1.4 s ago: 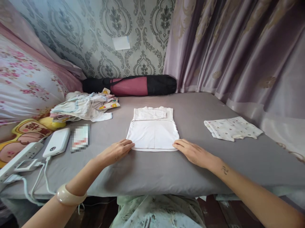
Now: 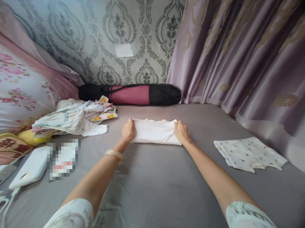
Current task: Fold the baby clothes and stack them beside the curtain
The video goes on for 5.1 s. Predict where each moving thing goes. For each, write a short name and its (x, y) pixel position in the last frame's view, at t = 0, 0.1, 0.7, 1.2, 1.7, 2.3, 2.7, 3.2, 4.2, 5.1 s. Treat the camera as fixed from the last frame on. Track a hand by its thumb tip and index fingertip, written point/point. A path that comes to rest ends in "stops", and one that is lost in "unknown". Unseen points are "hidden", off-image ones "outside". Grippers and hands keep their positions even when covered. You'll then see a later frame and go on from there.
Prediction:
left hand: (134, 122)/(133, 123) (134, 121)/(133, 123) (134, 121)/(132, 123) (133, 139)/(129, 142) (130, 138)/(127, 142) (131, 133)/(129, 136) (150, 130)/(151, 130) (149, 128)/(144, 123) (155, 128)/(153, 123) (145, 126)/(140, 121)
right hand: (175, 123)/(177, 125) (175, 122)/(178, 124) (176, 122)/(177, 127) (177, 139)/(181, 146) (183, 138)/(183, 143) (180, 134)/(181, 135) (164, 130)/(160, 128) (163, 128)/(166, 123) (159, 127)/(159, 121) (167, 126)/(171, 122)

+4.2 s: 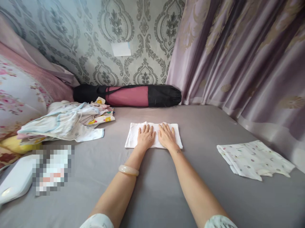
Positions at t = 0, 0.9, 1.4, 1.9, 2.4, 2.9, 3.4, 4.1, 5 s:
left hand: (155, 132)/(153, 126) (144, 129)/(138, 124) (140, 128)/(136, 125) (135, 129)/(137, 126) (122, 124)/(126, 122) (120, 124)/(124, 123) (118, 122)/(124, 123) (141, 126)/(144, 122) (148, 132)/(145, 127)
right hand: (159, 130)/(159, 124) (167, 129)/(172, 124) (167, 129)/(171, 124) (160, 129)/(162, 124) (147, 131)/(150, 125) (140, 130)/(143, 124) (132, 130)/(135, 125) (146, 132)/(146, 125) (160, 130)/(167, 125)

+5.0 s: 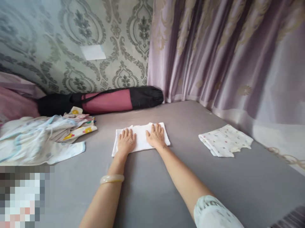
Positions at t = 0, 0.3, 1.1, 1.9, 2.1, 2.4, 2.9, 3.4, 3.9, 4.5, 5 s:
plain white baby shirt: (141, 138) (141, 139) (143, 133) (146, 163) (145, 158) (145, 156) (145, 157) (144, 157) (142, 159) (146, 158) (147, 157)
left hand: (135, 135)/(132, 131) (129, 132)/(130, 130) (119, 120)/(118, 121) (123, 169)/(133, 159) (141, 155)/(142, 146) (143, 153)/(142, 145) (140, 152)/(138, 145) (129, 155)/(125, 147) (118, 157)/(120, 151) (116, 159)/(118, 150) (110, 160)/(113, 151)
right hand: (147, 131)/(154, 125) (159, 125)/(156, 125) (165, 119)/(162, 118) (165, 160)/(156, 154) (147, 157)/(144, 146) (145, 156)/(142, 145) (151, 152)/(148, 143) (160, 148)/(162, 139) (153, 150)/(153, 141) (139, 154)/(141, 145) (125, 158)/(129, 146)

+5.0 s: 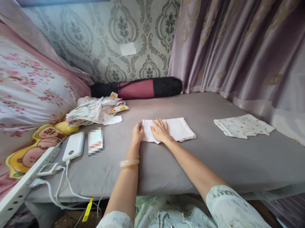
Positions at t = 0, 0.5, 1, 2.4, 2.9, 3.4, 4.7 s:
plain white baby shirt: (167, 130) (167, 130) (167, 130) (166, 133) (169, 133) (182, 126) (256, 123)
left hand: (141, 127)/(143, 123) (136, 127)/(139, 123) (136, 126)/(137, 123) (146, 127)/(141, 131) (151, 127)/(145, 129) unknown
right hand: (152, 127)/(154, 121) (147, 128)/(150, 122) (139, 129)/(141, 124) (189, 127)/(192, 127) (189, 128)/(189, 127) (198, 125)/(199, 125) unknown

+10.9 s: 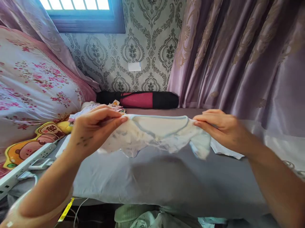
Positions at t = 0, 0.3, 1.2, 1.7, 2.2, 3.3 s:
blue-trimmed baby cardigan: (157, 135) (159, 163) (156, 144) (155, 139) stops
left hand: (126, 118)/(124, 118) (135, 123)/(132, 127) (147, 123)/(144, 124) (145, 120)/(144, 120) (167, 127)/(169, 124) (165, 129)/(166, 125)
right hand: (196, 122)/(189, 121) (183, 127)/(182, 129) (166, 124)/(168, 125) (168, 117)/(169, 123) (177, 124)/(177, 124) (192, 126)/(190, 126)

